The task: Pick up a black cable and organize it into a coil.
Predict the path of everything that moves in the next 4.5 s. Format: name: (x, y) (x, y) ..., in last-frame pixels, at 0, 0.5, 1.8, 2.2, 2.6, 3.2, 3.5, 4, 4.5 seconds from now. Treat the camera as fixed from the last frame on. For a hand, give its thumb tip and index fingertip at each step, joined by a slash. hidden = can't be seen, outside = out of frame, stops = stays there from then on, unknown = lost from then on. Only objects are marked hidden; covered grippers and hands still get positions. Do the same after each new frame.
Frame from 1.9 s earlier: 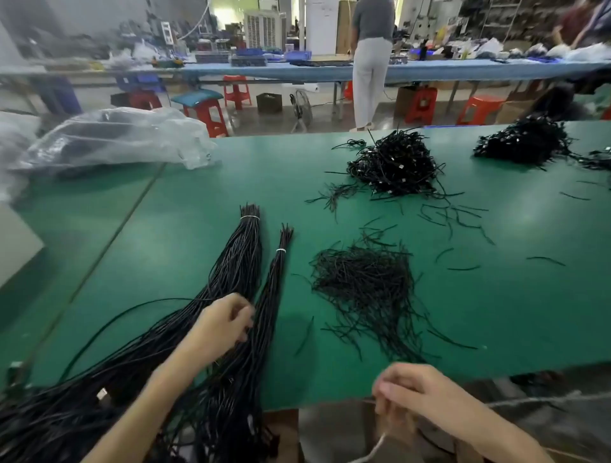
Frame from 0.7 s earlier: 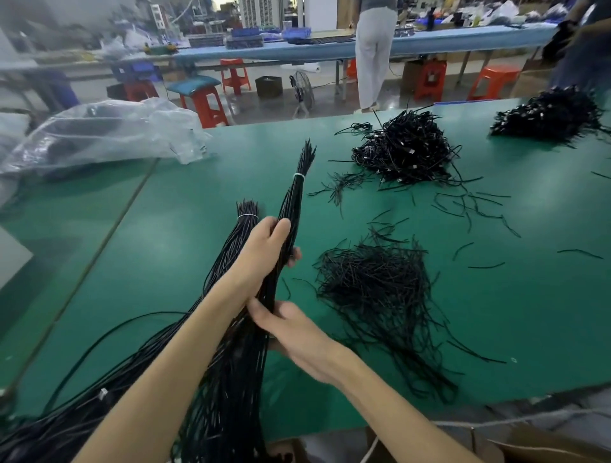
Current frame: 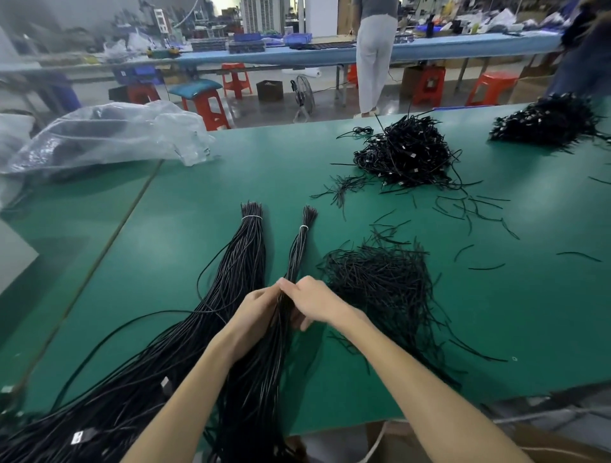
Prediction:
thin bundle of black cables: (281, 310) (277, 315) (310, 345) stops
black USB cable: hidden (289, 289) (381, 286) (370, 300) (365, 324) (332, 327) (346, 321) (318, 315) (326, 312)
left hand: (286, 278)/(299, 304) (292, 288)/(297, 302) (354, 315)/(359, 334) (287, 276)/(301, 263) (279, 267)/(307, 277) (314, 271)/(318, 306) (363, 353)/(362, 355) (295, 273)/(320, 277) (327, 292)/(349, 285)
right hand: (280, 277)/(293, 305) (286, 276)/(292, 289) (437, 220)/(427, 219) (468, 273)/(456, 275) (443, 306)/(446, 307) (334, 322)/(335, 340) (351, 299)/(376, 330) (331, 322)/(351, 355) (327, 291)/(348, 331)

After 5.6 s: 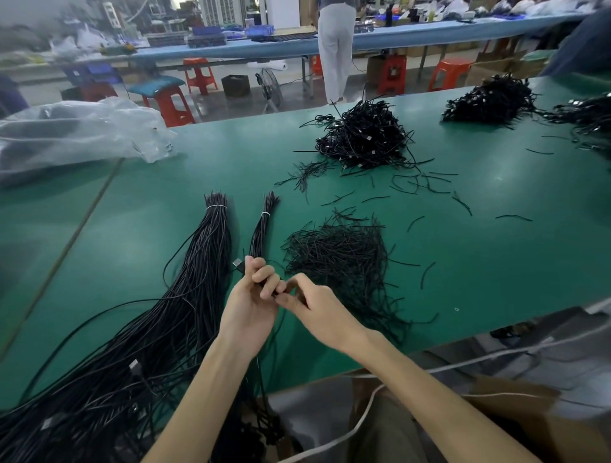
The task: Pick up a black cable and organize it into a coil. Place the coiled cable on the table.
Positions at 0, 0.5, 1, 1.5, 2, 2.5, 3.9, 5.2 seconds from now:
black USB cable: (268, 284) (278, 282) (279, 291) (285, 295) (263, 266) (270, 266) (276, 269) (282, 272)
left hand: (251, 257)/(260, 265) (276, 275)/(292, 288) (282, 296)/(272, 292) (293, 292)/(279, 310) (259, 266)/(267, 291) (267, 268)/(268, 295) (271, 271)/(284, 287) (272, 272)/(268, 296)
right hand: (276, 292)/(285, 297) (284, 300)/(281, 269) (291, 301)/(286, 283) (301, 292)/(296, 294) (336, 265)/(340, 265) (342, 265)/(341, 260) (272, 272)/(286, 273) (276, 285)/(268, 260)

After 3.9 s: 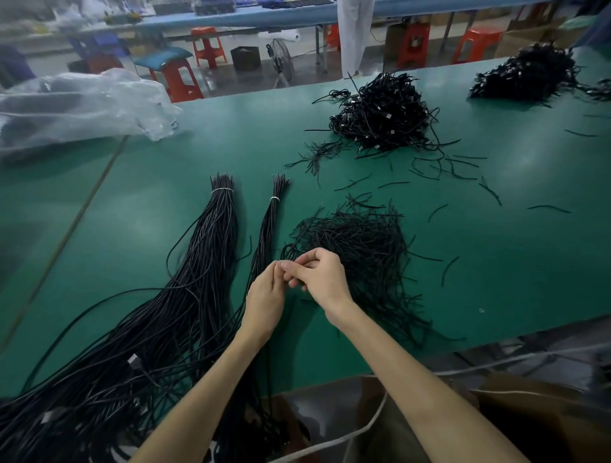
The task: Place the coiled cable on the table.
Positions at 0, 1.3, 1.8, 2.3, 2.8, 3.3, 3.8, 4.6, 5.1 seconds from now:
black USB cable: (285, 260) (291, 265) (290, 266) (294, 270) (305, 278) (298, 289) (278, 257) (275, 279) (282, 298)
black twist tie: (285, 266) (288, 270) (289, 274) (299, 269) (310, 272) (296, 279) (279, 270) (284, 278) (289, 290)
left hand: (281, 262)/(294, 279) (281, 263)/(276, 290) (280, 262)/(280, 289) (289, 263)/(302, 269) (304, 260)/(311, 273) (289, 293)/(304, 258) (274, 265)/(285, 278) (284, 264)/(276, 280) (295, 270)/(284, 304)
right hand: (281, 265)/(296, 266) (285, 280)/(277, 251) (290, 277)/(297, 280) (302, 264)/(309, 270) (313, 267)/(320, 274) (305, 269)/(308, 277) (289, 261)/(299, 272) (291, 273)/(300, 283) (301, 289)/(306, 292)

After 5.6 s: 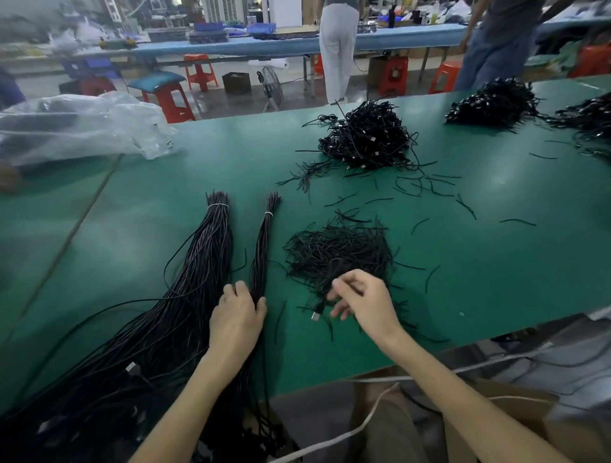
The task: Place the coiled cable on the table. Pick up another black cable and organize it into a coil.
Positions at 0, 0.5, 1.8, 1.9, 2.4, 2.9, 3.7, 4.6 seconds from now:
thin bundle of black cables: (257, 291) (263, 293) (284, 301) (274, 299) (243, 290) (254, 302) stops
black USB cable: (333, 291) (425, 243) (428, 250) stops
black USB cable: hidden hidden (270, 296) (269, 296) (259, 310) (308, 278) (292, 280) (277, 268)
black twist tie: (333, 291) (425, 243) (428, 250) stops
left hand: (263, 295)/(245, 293) (251, 292)/(248, 298) (289, 298)/(276, 284) (269, 290)/(268, 283) (248, 282)/(240, 267) (278, 337)/(282, 326) (283, 245)/(294, 253) (231, 257)/(256, 254)
right hand: (336, 282)/(335, 288) (424, 247)/(421, 249) (293, 283)/(275, 279) (300, 280)/(277, 275) (289, 292)/(267, 293) (330, 244)/(313, 243) (299, 282)/(320, 237) (294, 283)/(300, 293)

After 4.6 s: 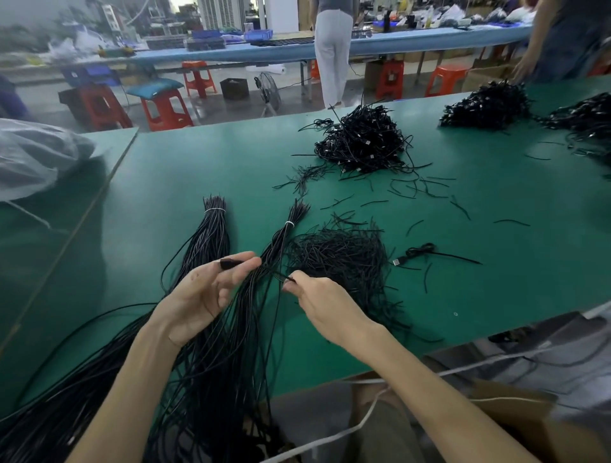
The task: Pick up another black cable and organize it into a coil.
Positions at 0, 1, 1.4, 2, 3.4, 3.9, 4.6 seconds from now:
black USB cable: (272, 270) (265, 312) (271, 286) (244, 291) (260, 300) (236, 287) (249, 295)
left hand: (226, 260)/(251, 257) (232, 260)/(235, 303) (278, 297)/(295, 311) (220, 250)/(241, 265) (266, 302)/(266, 340) (228, 262)/(247, 260) (244, 276)/(272, 292)
right hand: (288, 285)/(295, 295) (264, 318)/(283, 336) (269, 256)/(289, 286) (253, 290)/(273, 330) (259, 260)/(292, 290) (250, 296)/(263, 328) (247, 308)/(249, 293)

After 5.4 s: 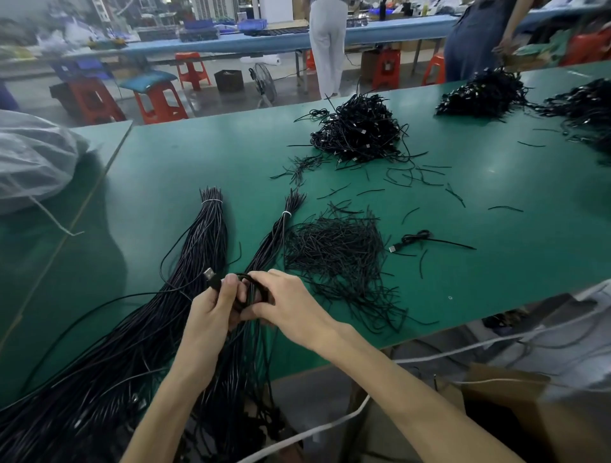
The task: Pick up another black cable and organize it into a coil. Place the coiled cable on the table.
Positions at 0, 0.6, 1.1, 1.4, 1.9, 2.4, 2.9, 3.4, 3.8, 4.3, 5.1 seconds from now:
black USB cable: (245, 288) (253, 307) (269, 298) (254, 284) (271, 268) (266, 267) (268, 268) (267, 269) (268, 268) (273, 271) (275, 273)
black twist tie: hidden hidden hidden hidden hidden hidden (335, 233) (278, 273) (277, 279) (274, 276) (274, 282)
left hand: (231, 275)/(244, 302) (252, 305)/(247, 302) (271, 299)/(260, 312) (250, 283)/(243, 303) (269, 270)/(274, 292) (266, 270)/(271, 290) (267, 270)/(274, 290) (265, 268)/(271, 291) (267, 268)/(274, 289) (270, 272)/(275, 292) (269, 274)/(272, 295)
right hand: (248, 308)/(247, 282) (279, 307)/(268, 306) (297, 302)/(276, 296) (291, 292)/(297, 253) (336, 264)/(341, 262) (345, 255)/(349, 258) (335, 231)/(338, 236) (283, 272)/(283, 278) (282, 276)/(286, 281) (272, 271)/(271, 245) (277, 286)/(286, 281)

